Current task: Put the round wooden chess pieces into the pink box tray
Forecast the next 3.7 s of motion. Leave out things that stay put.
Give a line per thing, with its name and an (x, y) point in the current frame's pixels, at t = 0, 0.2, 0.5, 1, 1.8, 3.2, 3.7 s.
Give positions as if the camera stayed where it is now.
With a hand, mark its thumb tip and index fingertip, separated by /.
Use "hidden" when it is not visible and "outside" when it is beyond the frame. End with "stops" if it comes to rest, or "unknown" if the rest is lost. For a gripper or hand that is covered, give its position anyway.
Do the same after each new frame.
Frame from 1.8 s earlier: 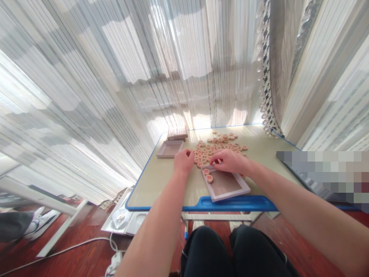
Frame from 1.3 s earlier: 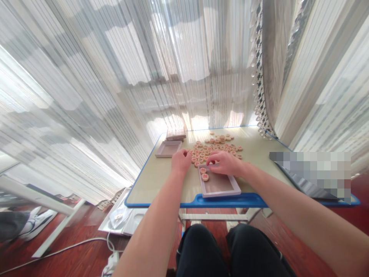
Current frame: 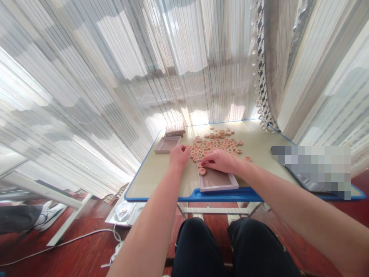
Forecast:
left hand: (188, 148)/(188, 152) (188, 148)/(188, 152) (187, 148)/(188, 152) (188, 148)/(189, 152) (188, 148)/(189, 152) (191, 148)/(190, 146) (188, 140)/(194, 135)
right hand: (204, 164)/(201, 166) (205, 164)/(201, 166) (208, 165)/(202, 167) (204, 172)/(203, 173) (213, 153)/(209, 153) (227, 142)/(228, 148) (220, 147)/(220, 150)

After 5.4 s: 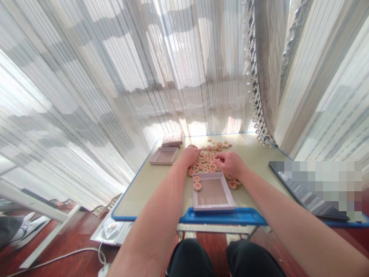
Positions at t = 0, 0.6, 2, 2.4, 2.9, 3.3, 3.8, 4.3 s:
round wooden chess piece: hidden hidden (212, 153) (211, 162) (203, 173) (202, 178) (199, 177) (199, 178)
left hand: (200, 150)/(198, 153) (206, 150)/(205, 144) (213, 153)/(211, 154) (196, 154)/(200, 153) (189, 170)/(191, 173) (194, 174)/(195, 176) stops
right hand: (215, 160)/(215, 163) (214, 156)/(213, 151) (212, 157)/(212, 152) (211, 166)/(210, 161) (205, 178)/(204, 172) (206, 180)/(204, 176) (201, 182)/(201, 179) (200, 183)/(200, 179)

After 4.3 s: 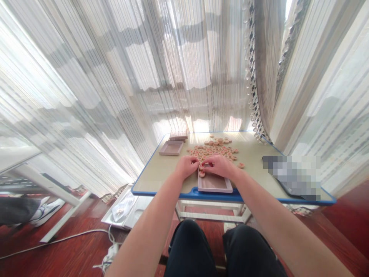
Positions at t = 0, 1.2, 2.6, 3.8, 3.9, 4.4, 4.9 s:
left hand: (198, 163)/(200, 164) (198, 163)/(199, 165) (191, 159)/(195, 156) (193, 156)/(194, 159) (193, 156)/(194, 157) (189, 155)/(193, 154) (195, 144)/(199, 143)

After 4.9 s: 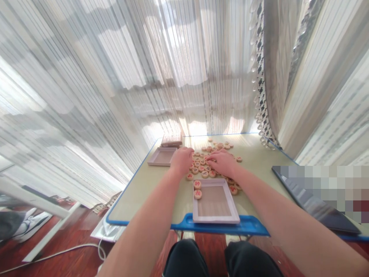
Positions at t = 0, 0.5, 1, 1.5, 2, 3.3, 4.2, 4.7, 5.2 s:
round wooden chess piece: hidden hidden hidden hidden hidden (187, 155) (204, 155) stops
left hand: (191, 153)/(195, 152) (191, 162)/(196, 162) (192, 160)/(196, 161) (188, 159)/(195, 157) (188, 160)/(195, 157) (182, 160)/(188, 156) (204, 159)/(204, 159) (203, 158)/(204, 160) (190, 152)/(192, 150)
right hand: (208, 160)/(207, 161) (209, 160)/(206, 154) (209, 161)/(206, 161) (212, 158)/(208, 155) (211, 159)/(207, 159) (209, 161)/(208, 161) (206, 157)/(204, 154) stops

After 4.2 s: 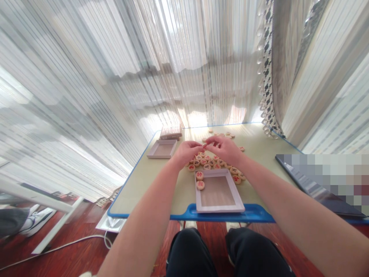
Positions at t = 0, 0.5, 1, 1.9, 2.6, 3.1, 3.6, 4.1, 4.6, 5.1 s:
round wooden chess piece: (204, 146) (205, 148) (204, 149) (200, 184) stops
left hand: (205, 149)/(204, 150) (204, 149)/(204, 151) (190, 143)/(192, 142) (194, 173)/(195, 174) (192, 174)/(196, 174) (192, 174)/(195, 173) (191, 174)/(195, 174) (182, 163)/(186, 160) (181, 164)/(188, 160) (184, 147)/(189, 147)
right hand: (207, 147)/(205, 144) (207, 150)/(204, 147) (207, 154)/(204, 147) (202, 190)/(198, 186) (201, 189)/(199, 186) (208, 183)/(205, 178) (203, 188)/(200, 185) (202, 165)/(199, 163) (201, 157)/(201, 159) (200, 153)/(198, 154)

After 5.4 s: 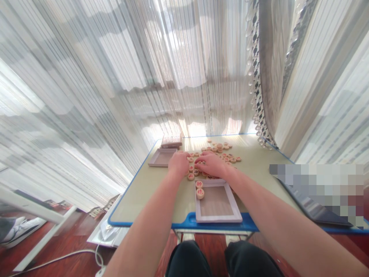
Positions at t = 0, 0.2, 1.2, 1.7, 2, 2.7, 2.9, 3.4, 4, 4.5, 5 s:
round wooden chess piece: hidden hidden (197, 164) (199, 161) (202, 159) (216, 191) (216, 191) (217, 192) (217, 192) (207, 206) (205, 207)
left hand: (185, 159)/(190, 157) (185, 161)/(190, 159) (187, 162)/(192, 162) (186, 162)/(192, 162) (186, 160)/(192, 160) (186, 177)/(192, 176) (191, 179)/(196, 179) (199, 186)/(203, 180) (194, 186)/(199, 184) (191, 179)/(196, 178) (191, 179)/(195, 179)
right hand: (196, 166)/(195, 166) (197, 166)/(196, 166) (197, 166)/(197, 164) (199, 162)/(199, 161) (202, 161)/(203, 160) (217, 193)/(216, 190) (218, 194)/(217, 190) (219, 195)/(218, 191) (218, 197)/(218, 194) (210, 212)/(208, 207) (208, 212)/(205, 208)

